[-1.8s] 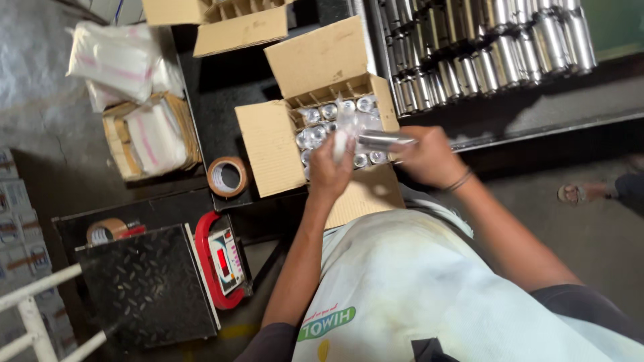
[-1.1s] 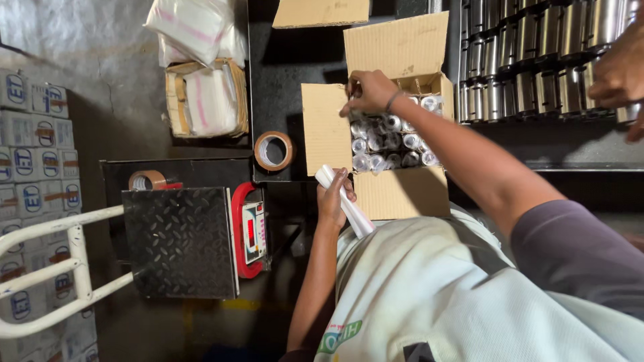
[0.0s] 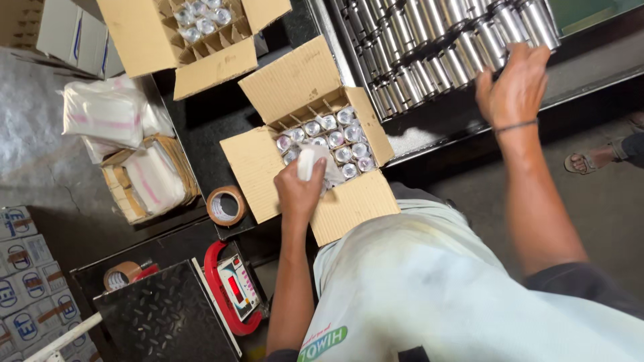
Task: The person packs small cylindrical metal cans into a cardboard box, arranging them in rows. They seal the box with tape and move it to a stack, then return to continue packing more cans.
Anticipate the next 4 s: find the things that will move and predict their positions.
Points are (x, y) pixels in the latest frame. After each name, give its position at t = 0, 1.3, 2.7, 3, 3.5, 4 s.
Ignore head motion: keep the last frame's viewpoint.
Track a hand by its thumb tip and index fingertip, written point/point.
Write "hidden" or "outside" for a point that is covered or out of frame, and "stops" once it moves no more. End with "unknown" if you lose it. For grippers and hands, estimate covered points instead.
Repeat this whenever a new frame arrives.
bundle of clear plastic bags: (307, 164) (293, 192) (298, 216) (302, 224) (299, 203) (327, 182)
shiny metal cylinder: hidden (328, 171) (283, 124) (278, 122) (279, 128) (279, 128)
left hand: (322, 158)/(315, 158) (303, 189)/(300, 170) (283, 188)/(287, 191) (289, 195)/(292, 200) (293, 181)/(294, 172) (335, 161)/(330, 154)
right hand: (491, 72)/(509, 53) (348, 170)/(360, 175) (290, 134)/(290, 118) (269, 117)/(272, 103) (297, 155)/(303, 148) (348, 168)/(340, 136)

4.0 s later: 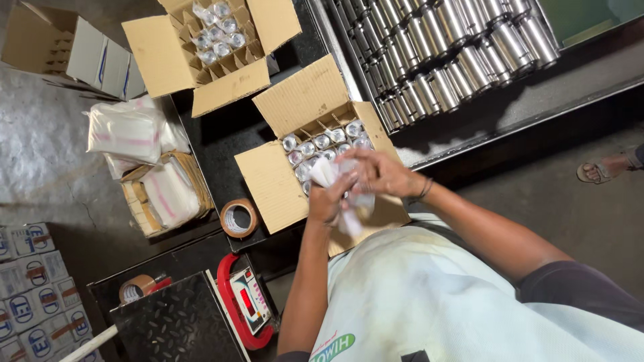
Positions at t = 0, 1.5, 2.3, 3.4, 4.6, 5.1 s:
bundle of clear plastic bags: (336, 193) (319, 222) (327, 225) (321, 174) (334, 218) (327, 182)
shiny metal cylinder: hidden (282, 145) (303, 133) stops
left hand: (344, 172)/(339, 165) (309, 198)/(311, 198) (316, 201)/(319, 199) (334, 173)/(327, 169) (328, 197)/(337, 189) (344, 168)/(339, 169)
right hand: (357, 179)/(349, 148) (275, 151)/(284, 131) (305, 138)/(304, 129) (414, 137)/(425, 111) (316, 122)/(328, 109) (368, 173)/(372, 154)

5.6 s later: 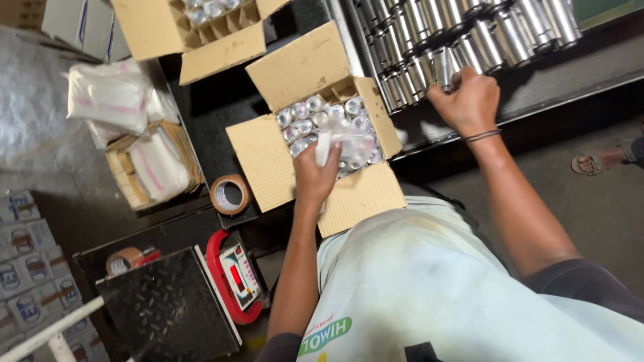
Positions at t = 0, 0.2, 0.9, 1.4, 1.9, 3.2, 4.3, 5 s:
cardboard box with dividers: (324, 133) (324, 133) (324, 133) (324, 133) (324, 133) (334, 133) (320, 185) (333, 167)
roll of brown tape: (229, 195) (229, 195) (229, 195) (229, 195) (229, 195) (229, 195) (229, 195) (237, 211)
bundle of clear plastic bags: (324, 151) (327, 148) (334, 195) (331, 167) (321, 154) (324, 199) (295, 202) (308, 216)
shiny metal cylinder: (445, 68) (377, 135) (331, 96) (329, 96) (329, 96) (329, 96) hidden hidden
shiny metal cylinder: hidden hidden hidden (435, 71) (431, 72) (356, 85) hidden hidden
left hand: (337, 143)/(334, 149) (341, 142)/(342, 141) (332, 172)/(338, 163) (346, 147)/(344, 148) (337, 148)/(329, 155) (336, 200)/(330, 187) (321, 178)/(312, 158) (345, 185)/(336, 171)
right hand: (440, 90)/(453, 86) (394, 138)/(394, 131) (339, 85)/(349, 75) (371, 149)/(376, 140) (429, 88)/(450, 85) (394, 160)/(380, 162) (376, 170)/(383, 146) (259, 215)/(249, 202)

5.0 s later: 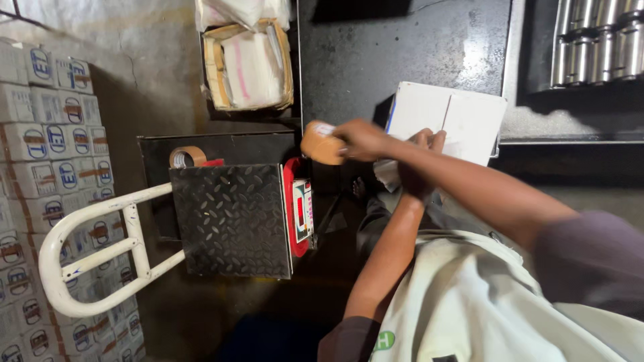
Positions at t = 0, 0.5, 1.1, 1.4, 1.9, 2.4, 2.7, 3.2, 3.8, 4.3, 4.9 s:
cardboard box with dividers: (445, 129) (438, 138) (433, 145) (433, 145) (442, 137) (442, 137) (442, 137) (394, 177) (260, 191) (279, 152) (473, 289)
roll of brown tape: (324, 143) (456, 131) (453, 85) hidden hidden hidden (333, 135) stops
bundle of clear plastic bags: (390, 173) (399, 168) (409, 172) (403, 245) (400, 214) (345, 240) (376, 206) (372, 248) (319, 279) (304, 226) (567, 337)
left hand: (445, 154)/(442, 135) (447, 161)/(440, 137) (456, 160)/(428, 145) (426, 200)/(420, 202) (428, 195)/(422, 197) (358, 218)/(359, 220) (373, 165)/(378, 169) (376, 243)/(383, 236) (312, 268)/(304, 272) (302, 221)/(305, 220) (552, 345)/(546, 329)
right hand: (341, 155)/(334, 138) (452, 151)/(453, 135) (428, 89)/(434, 75) (398, 104)/(420, 101) (405, 213)/(403, 206) (365, 209)/(370, 200) (365, 159)/(354, 152) (399, 94)/(383, 103) (264, 144)/(272, 143) (213, 159)/(216, 166) outside

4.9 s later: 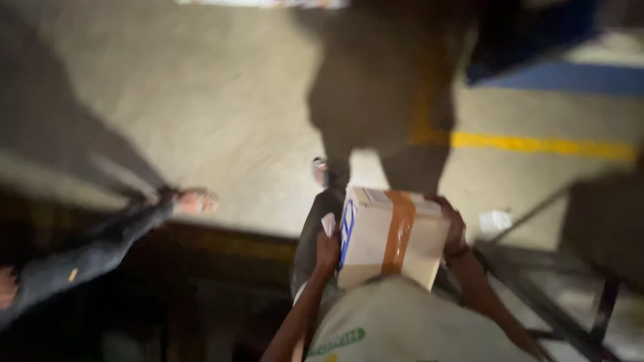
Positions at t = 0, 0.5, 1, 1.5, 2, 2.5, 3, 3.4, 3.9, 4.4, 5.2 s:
cardboard box with dividers: (392, 239) (251, 149) outside outside stops
bundle of clear plastic bags: (328, 225) (190, 181) outside (309, 74) (526, 225) outside outside outside outside outside outside
left hand: (342, 219)/(344, 229) (204, 152)/(214, 156) outside (248, 68)/(267, 71) (488, 231)/(487, 223) outside outside outside outside outside outside
right hand: (445, 200)/(419, 190) (156, 59)/(156, 68) outside (205, 63)/(207, 69) (307, 197)/(306, 199) outside outside outside outside outside outside

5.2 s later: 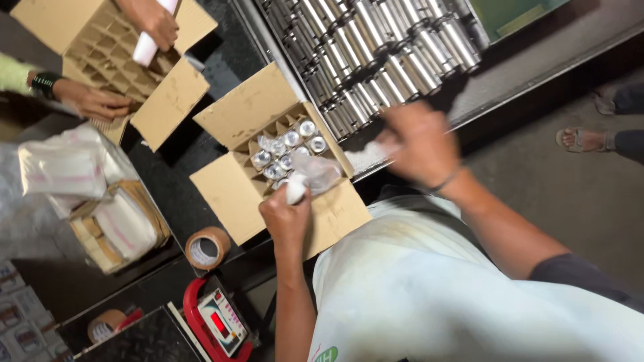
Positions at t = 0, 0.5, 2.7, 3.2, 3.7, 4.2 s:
bundle of clear plastic bags: (296, 189) (316, 180) (267, 189) (262, 211) (259, 228) (296, 208)
shiny metal cylinder: hidden hidden (305, 180) (274, 197) hidden hidden
left hand: (312, 186)/(305, 186) (335, 171)/(330, 168) (279, 175)/(282, 180) (252, 192)/(256, 189) (263, 201)/(269, 196) (301, 195)/(299, 180)
right hand: (382, 141)/(385, 110) (375, 158)/(376, 158) (322, 188)/(322, 179) (278, 210)/(272, 203) (260, 210)/(259, 206) (311, 202)/(297, 172)

